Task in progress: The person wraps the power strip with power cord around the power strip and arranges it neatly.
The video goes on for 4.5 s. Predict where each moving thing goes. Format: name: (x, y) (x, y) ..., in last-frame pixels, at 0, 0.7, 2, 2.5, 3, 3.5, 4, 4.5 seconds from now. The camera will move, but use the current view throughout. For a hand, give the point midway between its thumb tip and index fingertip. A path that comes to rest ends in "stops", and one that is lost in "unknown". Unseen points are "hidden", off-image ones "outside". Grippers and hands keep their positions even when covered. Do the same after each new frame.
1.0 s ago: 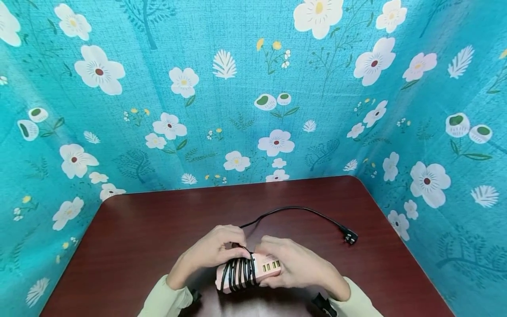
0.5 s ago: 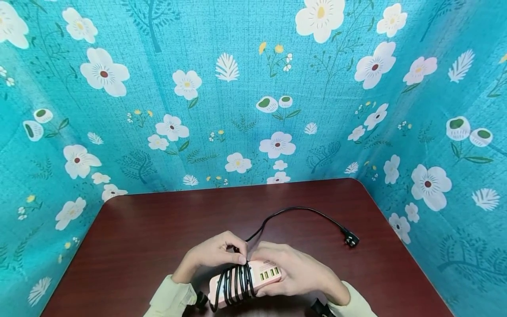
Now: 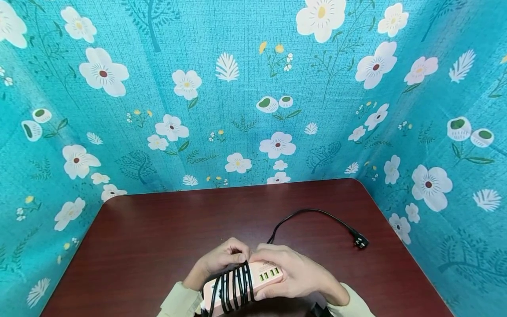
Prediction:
pink power strip with black cord: (243, 284) (240, 273) (239, 250) (243, 246) (253, 235) (272, 214) (278, 204) (273, 209)
right hand: (255, 283) (254, 272) (252, 253) (256, 249) (267, 239) (285, 218) (291, 210) (285, 213)

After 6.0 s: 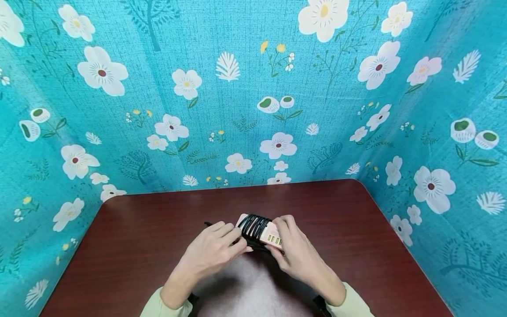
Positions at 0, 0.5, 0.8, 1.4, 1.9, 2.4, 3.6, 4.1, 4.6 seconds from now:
pink power strip with black cord: (261, 231) (253, 250) (250, 264) (238, 278) (233, 276) (232, 272) (239, 241) (241, 231) (244, 227)
left hand: (249, 245) (249, 248) (248, 254) (243, 259) (240, 256) (244, 250) unknown
right hand: (273, 235) (267, 255) (262, 265) (251, 278) (247, 273) (247, 269) (255, 242) (256, 236) (260, 232)

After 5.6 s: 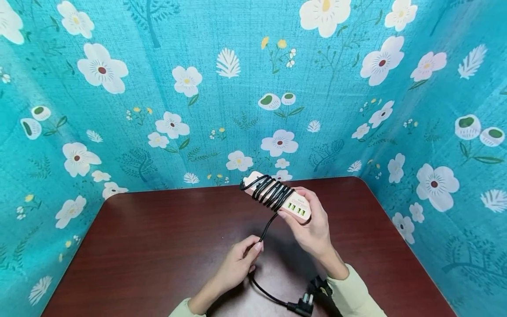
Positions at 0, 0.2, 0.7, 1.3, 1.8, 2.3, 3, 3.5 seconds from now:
pink power strip with black cord: (278, 196) (279, 195) (276, 200) (271, 203) (270, 208) (263, 217) (257, 244) (250, 261)
left hand: (268, 249) (267, 248) (264, 247) (260, 245) (255, 239) (251, 236) (251, 240) (252, 243)
right hand: (293, 203) (293, 203) (290, 206) (286, 210) (284, 215) (279, 220) (269, 245) (263, 260)

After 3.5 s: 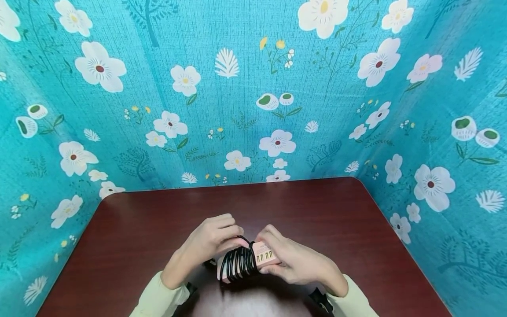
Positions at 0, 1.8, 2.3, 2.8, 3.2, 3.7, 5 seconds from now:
pink power strip with black cord: (248, 261) (238, 243) (236, 239) (246, 223) (259, 209) (267, 201) (259, 221)
right hand: (261, 259) (263, 247) (260, 245) (269, 233) (280, 219) (285, 211) (272, 234)

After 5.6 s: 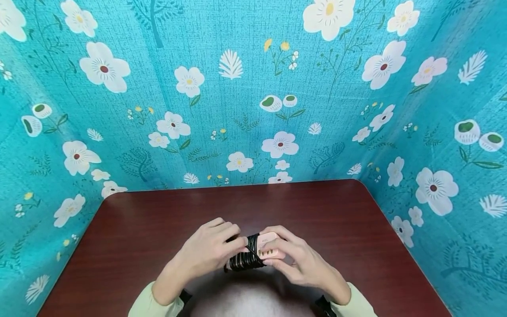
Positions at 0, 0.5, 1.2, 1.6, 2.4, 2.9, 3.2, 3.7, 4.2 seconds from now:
pink power strip with black cord: (252, 251) (247, 266) (246, 268) (248, 265) (251, 270) (260, 240) (253, 240) (248, 240) (247, 239)
left hand: (250, 247) (252, 251) (255, 251) (255, 246) (257, 242) (243, 245) (243, 249) (237, 245) (236, 244)
right hand: (268, 258) (263, 270) (265, 272) (267, 268) (263, 261) (273, 235) (268, 238) (260, 239) (260, 234)

